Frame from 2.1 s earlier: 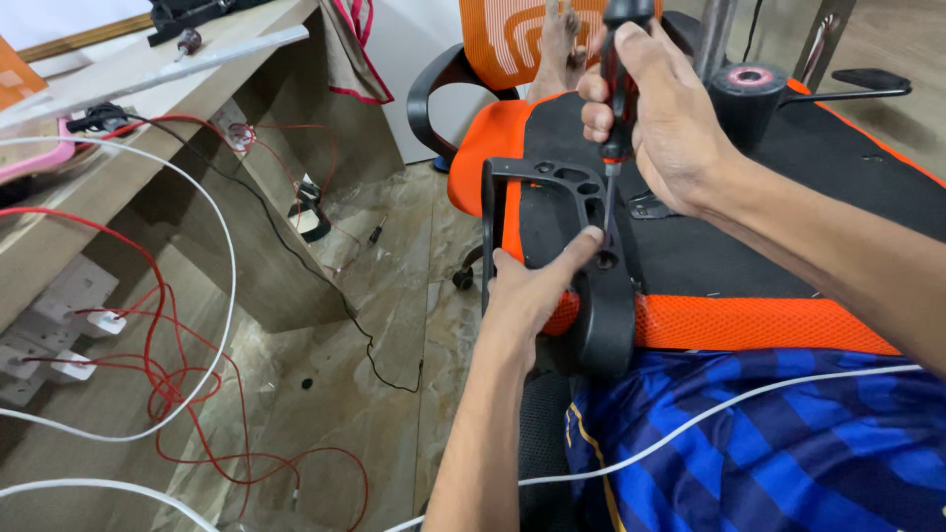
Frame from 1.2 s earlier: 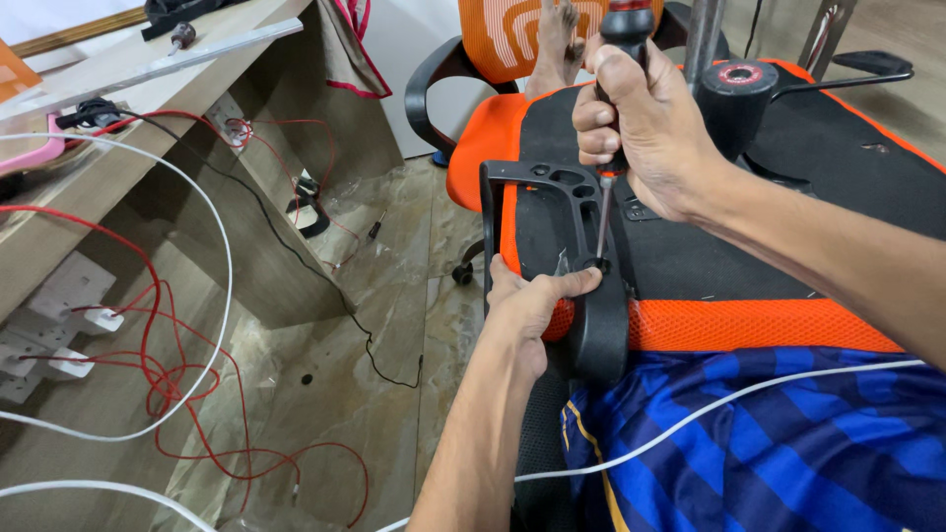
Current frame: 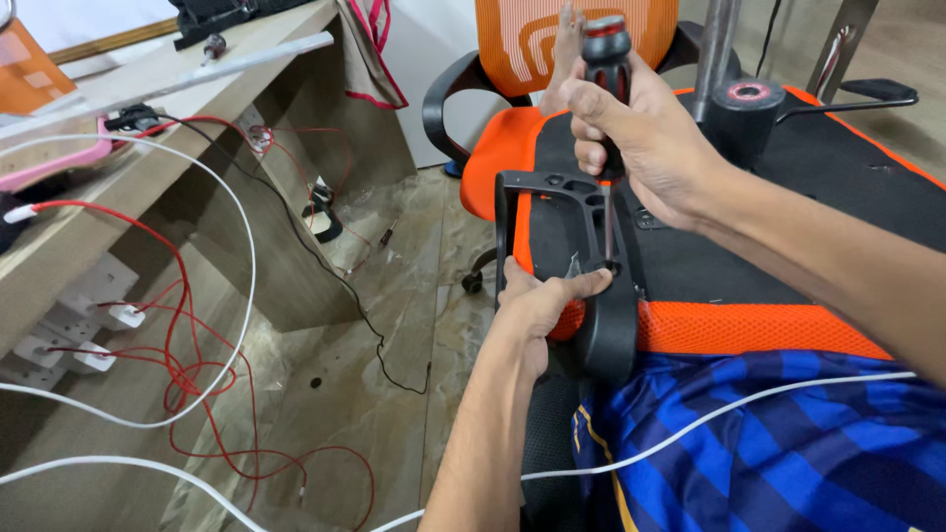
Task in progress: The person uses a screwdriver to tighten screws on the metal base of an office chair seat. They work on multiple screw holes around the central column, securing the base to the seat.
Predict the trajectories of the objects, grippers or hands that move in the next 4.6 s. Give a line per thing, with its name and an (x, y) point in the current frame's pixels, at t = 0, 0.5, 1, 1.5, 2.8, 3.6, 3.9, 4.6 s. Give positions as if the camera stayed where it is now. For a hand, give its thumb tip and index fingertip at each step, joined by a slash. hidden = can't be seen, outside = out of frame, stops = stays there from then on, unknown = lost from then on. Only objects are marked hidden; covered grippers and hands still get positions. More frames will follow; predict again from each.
red and black screwdriver: (609, 145) (608, 144) (606, 139) (603, 141) (879, 92) (853, 92) (852, 92) (825, 92)
left hand: (608, 281)/(501, 262) (606, 283)/(500, 264) (599, 281)/(500, 263) (601, 278)/(518, 255) (773, 242)/(782, 224) (784, 228)/(782, 202) (775, 228)/(771, 209) (781, 232)/(781, 205)
right hand: (569, 86)/(576, 76) (572, 72)/(595, 117) (636, 61)/(585, 85) (618, 76)/(592, 82) (923, 18)/(886, 32) (908, 14)/(882, 32) (908, 9)/(880, 29) (825, 19)/(819, 61)

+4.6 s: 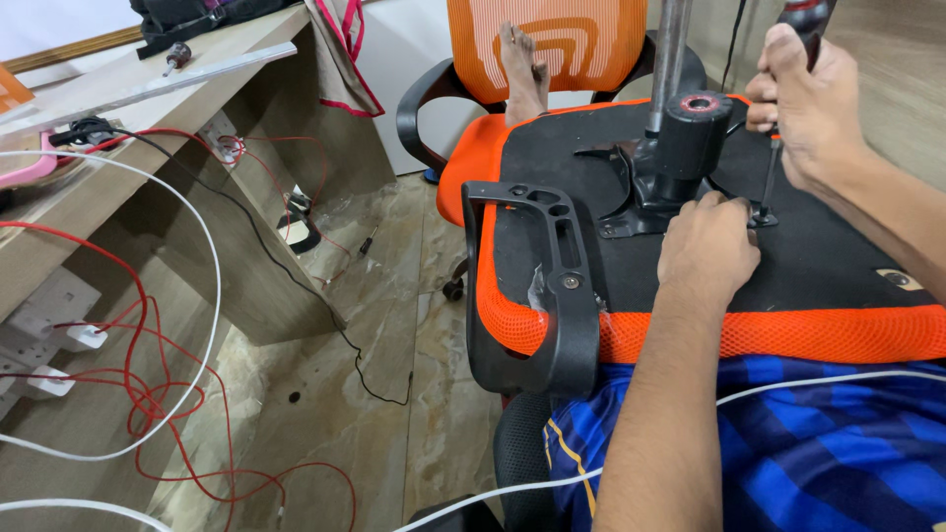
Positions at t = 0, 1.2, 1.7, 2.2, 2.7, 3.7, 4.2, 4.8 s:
red and black screwdriver: (782, 106) (789, 105) (786, 102) (771, 100) (775, 100) (772, 97) (765, 97) (774, 96)
left hand: (746, 241)/(745, 215) (751, 242)/(742, 205) (740, 225)/(736, 213) (738, 227)/(737, 209) (760, 221)/(747, 192) (758, 213)/(746, 202) (761, 212)/(742, 202) (763, 217)/(749, 195)
right hand: (779, 37)/(776, 77) (846, 33)/(820, 32) (823, 47)/(804, 43) (797, 55)/(774, 39) (800, 55)/(772, 50) (791, 58)/(781, 46) (780, 68)/(766, 58) (791, 61)/(772, 56)

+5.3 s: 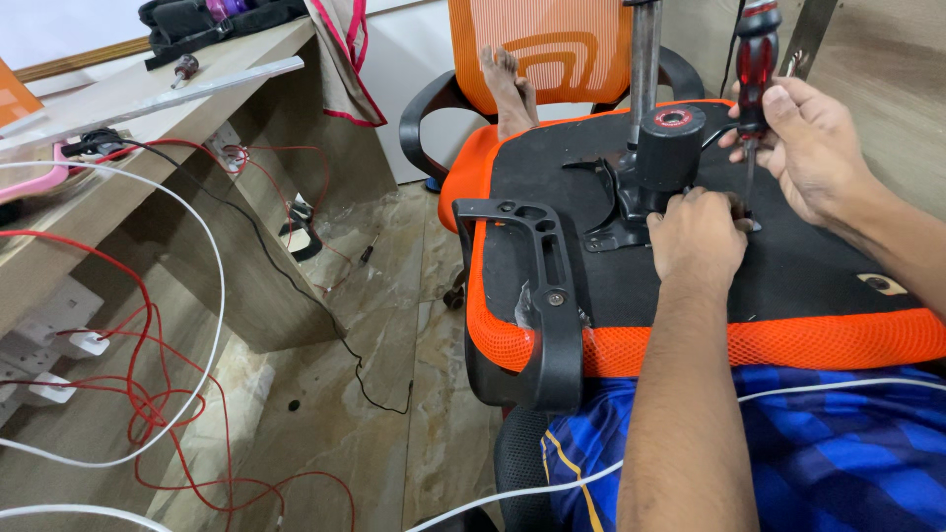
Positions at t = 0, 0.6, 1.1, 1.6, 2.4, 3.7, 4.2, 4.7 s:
red and black screwdriver: (752, 109) (761, 108) (758, 110) (747, 96) (630, 115) (647, 118) stops
left hand: (748, 229)/(739, 220) (753, 231)/(742, 212) (750, 210)/(744, 187) (738, 177)/(736, 155) (646, 176)/(654, 173) (658, 178)/(667, 176) stops
right hand: (773, 95)/(755, 89) (767, 112)/(772, 93) (771, 114)/(761, 98) (776, 116)/(760, 106) (742, 228)/(742, 208) (747, 225)/(757, 213) (740, 224)/(767, 219) (744, 231)/(730, 208)

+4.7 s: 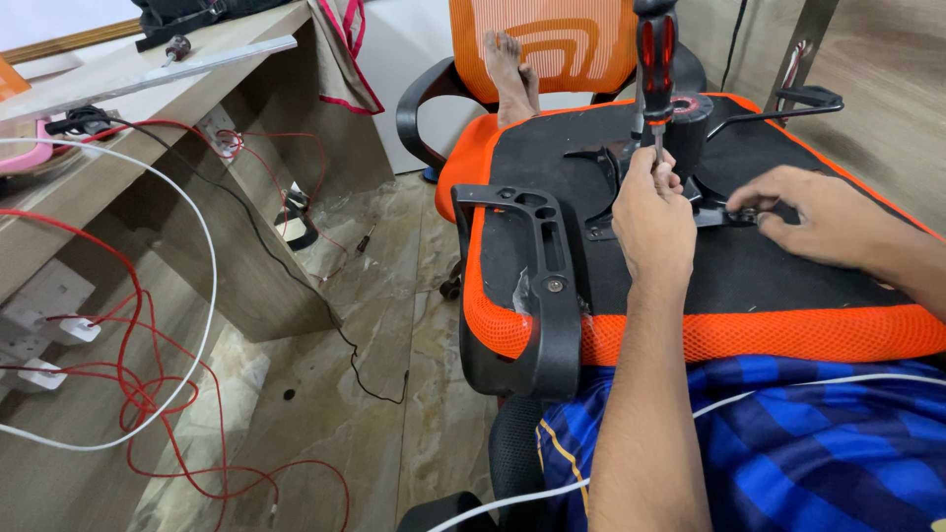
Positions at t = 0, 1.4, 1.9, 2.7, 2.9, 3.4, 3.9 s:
right hand: (749, 220)/(735, 198) (743, 220)/(748, 195) (744, 218)/(749, 188) (750, 217)/(741, 206) (745, 218)/(753, 192) stops

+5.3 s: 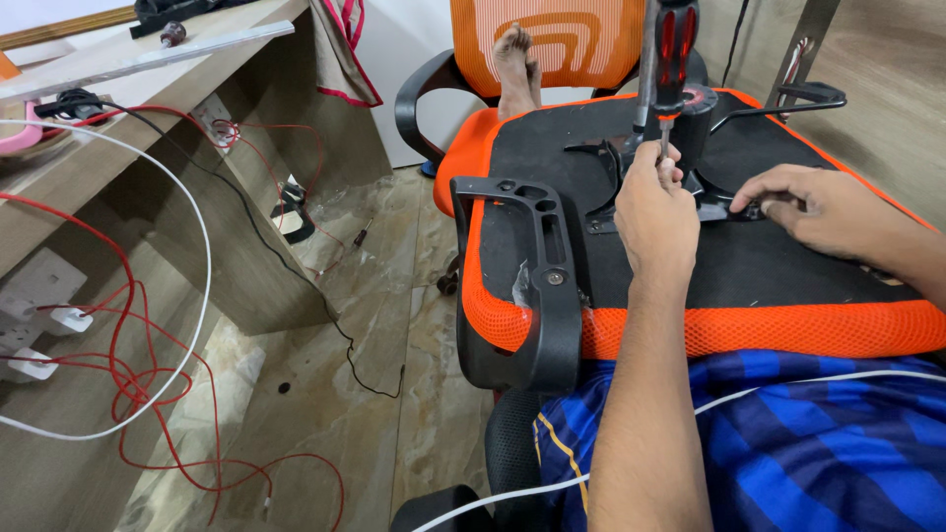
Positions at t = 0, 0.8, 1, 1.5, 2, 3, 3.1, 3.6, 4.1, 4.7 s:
red and black screwdriver: (668, 95) (649, 96) (606, 111) (570, 131) stops
small dark screw: (748, 210) (726, 195) (678, 210) hidden hidden hidden hidden hidden hidden hidden
left hand: (668, 164)/(674, 159) (645, 164)/(651, 152) (601, 186)/(603, 167) (589, 186)/(598, 179) stops
right hand: (758, 214)/(735, 203) (744, 193)/(726, 181) (702, 200)/(682, 188) (613, 205)/(597, 191) (603, 213)/(596, 191) (599, 206)/(602, 193) (600, 206)/(609, 200) (601, 209)/(604, 202) (596, 218)/(599, 212) (604, 212)/(595, 197)

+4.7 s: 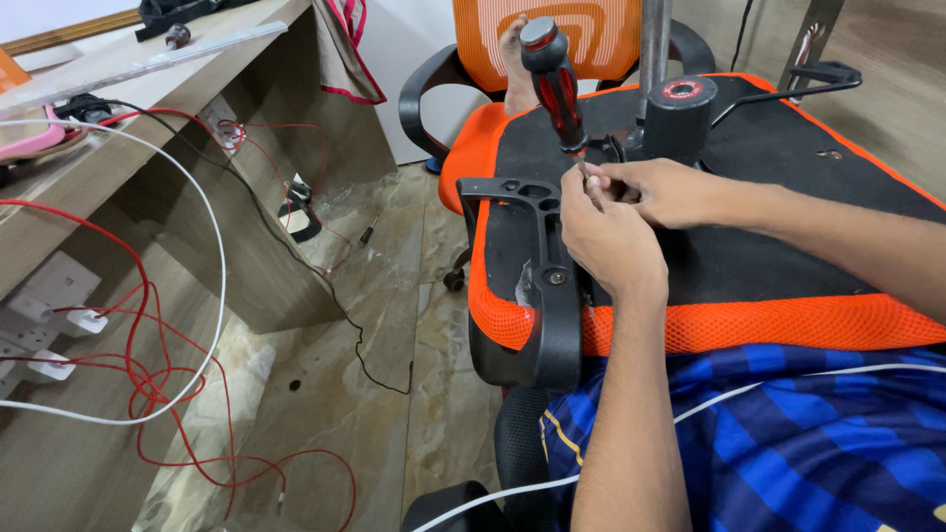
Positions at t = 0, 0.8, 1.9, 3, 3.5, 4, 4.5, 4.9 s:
right hand: (608, 206)/(598, 191) (606, 207)/(599, 191) (611, 205)/(595, 177) (605, 209)/(598, 190) (605, 205)/(587, 171) (607, 205)/(591, 185) (607, 213)/(592, 185) (607, 210)/(602, 193)

